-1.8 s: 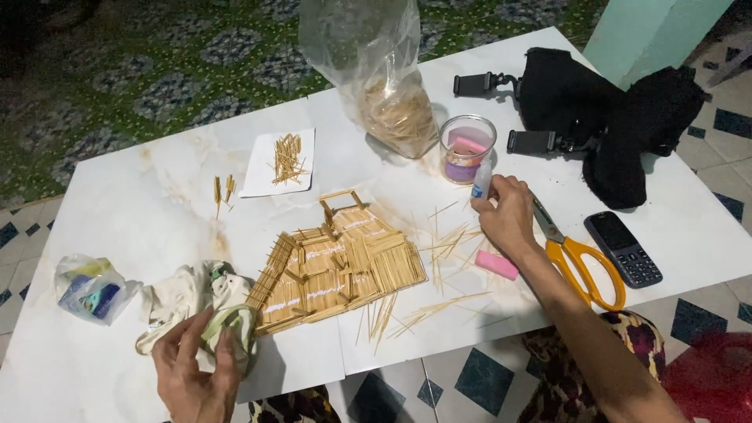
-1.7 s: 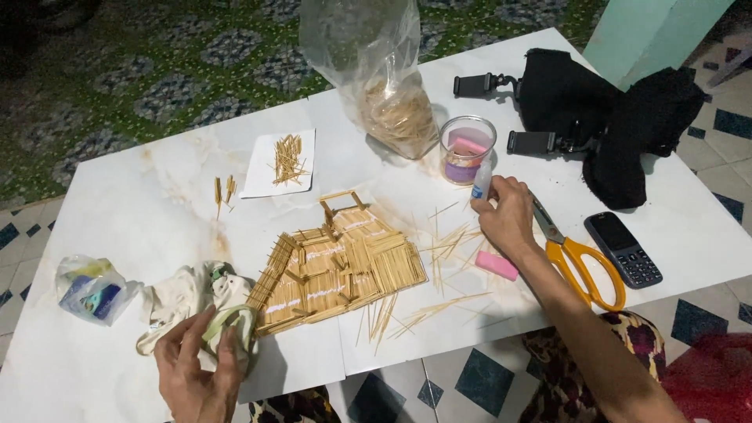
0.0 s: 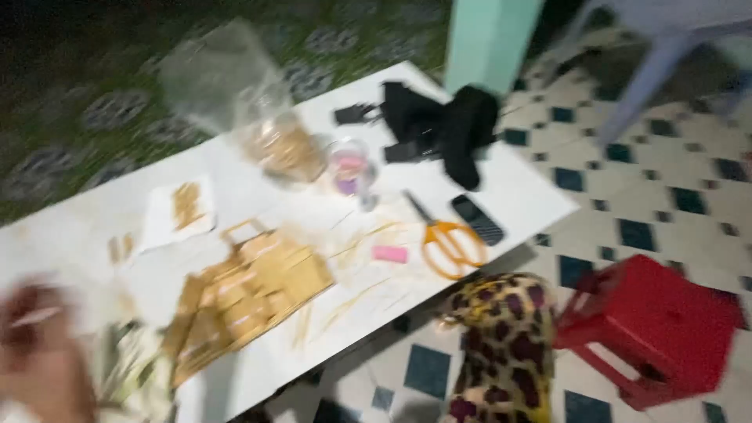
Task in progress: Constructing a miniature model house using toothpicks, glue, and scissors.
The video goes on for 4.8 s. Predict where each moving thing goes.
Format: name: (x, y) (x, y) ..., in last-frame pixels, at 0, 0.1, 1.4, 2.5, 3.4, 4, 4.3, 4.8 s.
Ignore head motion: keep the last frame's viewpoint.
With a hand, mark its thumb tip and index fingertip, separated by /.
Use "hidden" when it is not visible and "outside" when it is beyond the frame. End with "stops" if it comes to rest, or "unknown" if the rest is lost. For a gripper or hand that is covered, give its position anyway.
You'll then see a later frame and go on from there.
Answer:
small bunch of toothpicks: (302, 323) (302, 323) (309, 321) (318, 328) (321, 356) (324, 375) (326, 377) (347, 320)
left hand: (46, 340)/(52, 322) (107, 344)/(106, 330) (318, 363)/(306, 325) (325, 368)/(318, 330) (340, 420)/(333, 389) (323, 404)/(321, 385) (321, 401)/(322, 379) (331, 399)/(337, 379)
right hand: outside/(295, 422) (322, 422)/(305, 412) (342, 346)/(323, 325) (344, 336)/(333, 318) (318, 367)/(294, 337) (331, 369)/(311, 353) (329, 364)/(320, 359) (333, 302)/(338, 312)

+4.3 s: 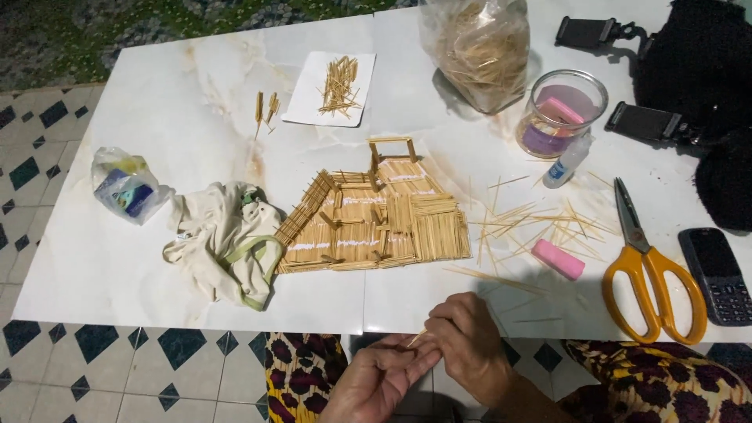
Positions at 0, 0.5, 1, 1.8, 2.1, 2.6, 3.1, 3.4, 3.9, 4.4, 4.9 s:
small bunch of toothpicks: (417, 338) (469, 302) (530, 259) (497, 286) (473, 309) (436, 310) (375, 329) (383, 347) (344, 379) stops
single toothpick: hidden hidden hidden hidden hidden hidden (404, 282) (404, 282) (404, 282) (404, 271) (404, 260)
left hand: (405, 362)/(413, 338) (416, 369)/(426, 346) (500, 347)/(529, 331) (511, 299)/(499, 277) (479, 318)/(476, 297) (433, 327)/(438, 318) (377, 342)/(381, 343) (371, 359)/(373, 366) (343, 385)/(346, 387) (342, 383)/(347, 383) (345, 381)/(350, 382)
right hand: (429, 336)/(425, 329) (468, 281)/(464, 290) (530, 261)/(525, 265) (500, 276)/(505, 268) (475, 298)/(482, 300) (452, 310)/(453, 314) (400, 329)/(397, 323) (441, 366)/(417, 352) (423, 290)/(422, 287) (417, 267)/(412, 265) (401, 262)/(399, 269)

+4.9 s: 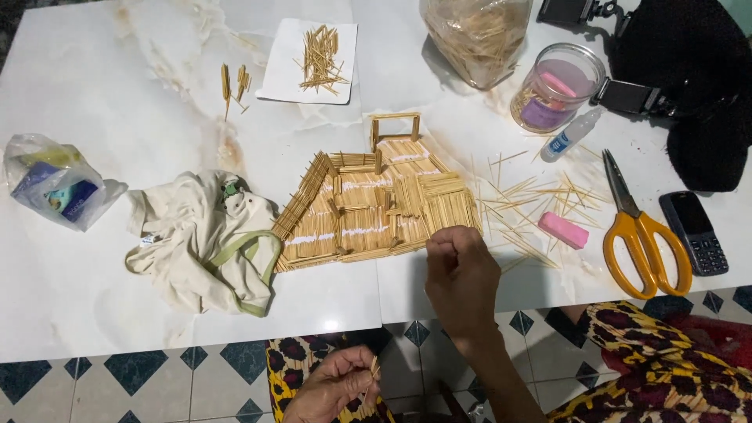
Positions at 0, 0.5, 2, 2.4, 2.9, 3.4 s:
small bunch of toothpicks: (374, 369) (372, 373) (526, 282) (557, 283) (577, 253) (585, 227)
left hand: (371, 373)/(375, 372) (370, 375)/(376, 376) (524, 273)/(533, 274) (555, 285)/(556, 290) (587, 272)/(589, 280) (591, 242)/(593, 246)
right hand: (435, 243)/(435, 250) (449, 255)/(449, 247) (531, 335)/(562, 292) (551, 313)/(581, 294) (573, 295)/(603, 292) (644, 229)/(648, 224)

